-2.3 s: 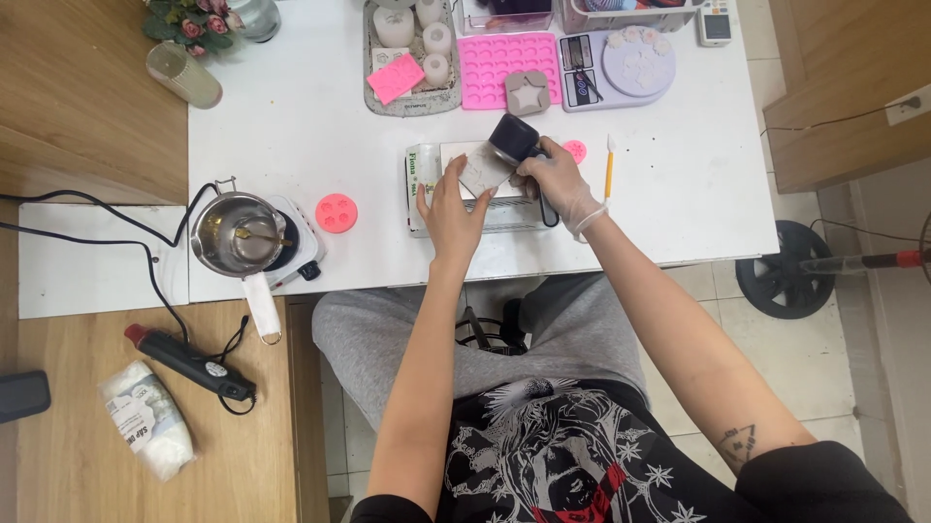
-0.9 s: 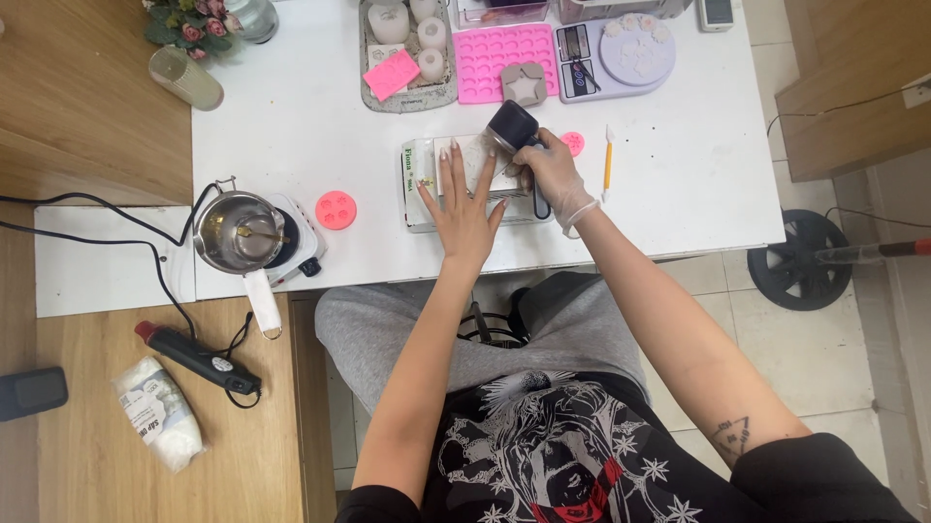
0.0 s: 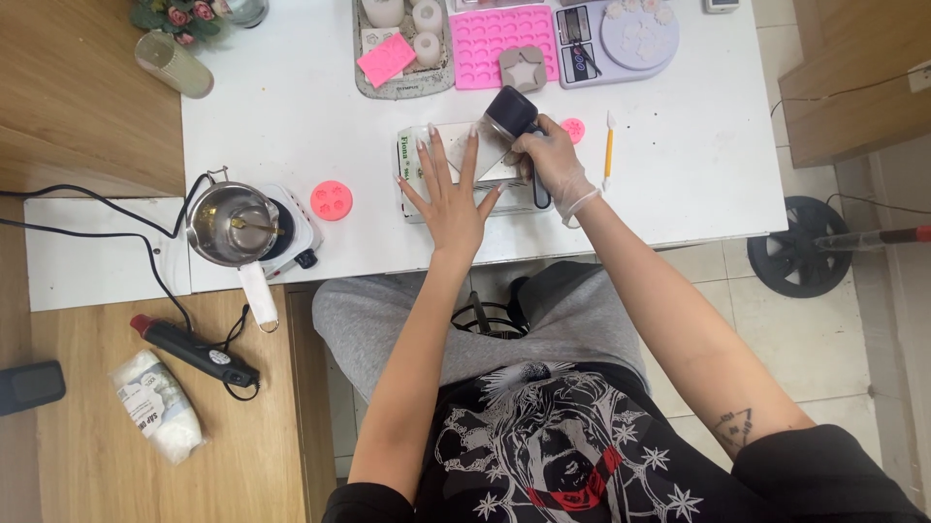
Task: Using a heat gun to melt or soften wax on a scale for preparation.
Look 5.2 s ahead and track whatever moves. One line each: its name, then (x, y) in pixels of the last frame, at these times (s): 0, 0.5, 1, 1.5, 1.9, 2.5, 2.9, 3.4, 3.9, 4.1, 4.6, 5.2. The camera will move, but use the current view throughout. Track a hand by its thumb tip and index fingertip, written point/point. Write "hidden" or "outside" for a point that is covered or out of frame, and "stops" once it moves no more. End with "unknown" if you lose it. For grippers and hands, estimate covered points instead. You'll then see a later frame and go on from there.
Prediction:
left hand: (501, 186)/(473, 135) (475, 172)/(473, 176) (470, 179)/(467, 168) (491, 207)/(473, 174) (479, 188)/(469, 175) (400, 213)/(480, 171) (510, 244)/(504, 225) (508, 230)/(471, 181) (491, 211)/(468, 166) stops

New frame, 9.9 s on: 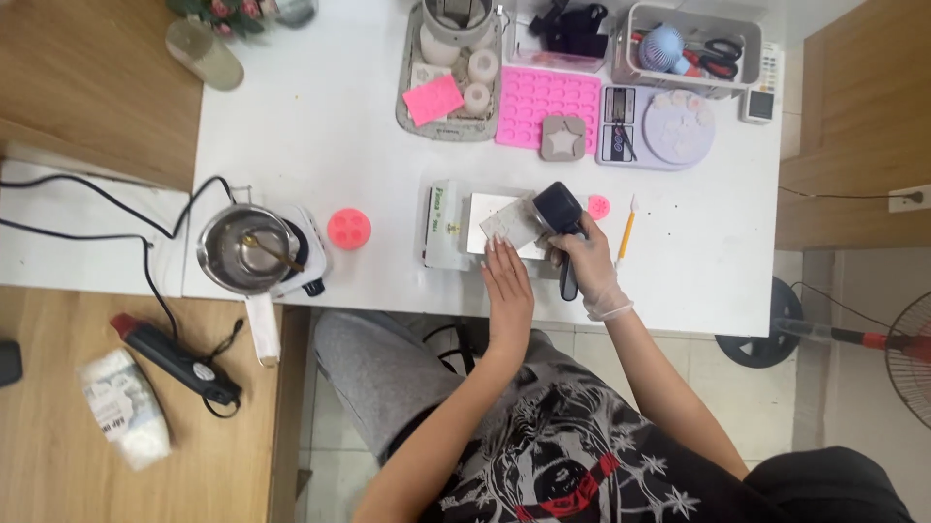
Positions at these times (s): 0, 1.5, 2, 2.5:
black handheld blower (heat gun): (560, 219) (587, 230) (624, 218) (654, 231)
left hand: (506, 276)/(504, 241) (524, 256)/(500, 218) stops
right hand: (557, 239)/(557, 226) (587, 248)/(594, 237) (617, 242)/(617, 226) (646, 252)/(648, 238)

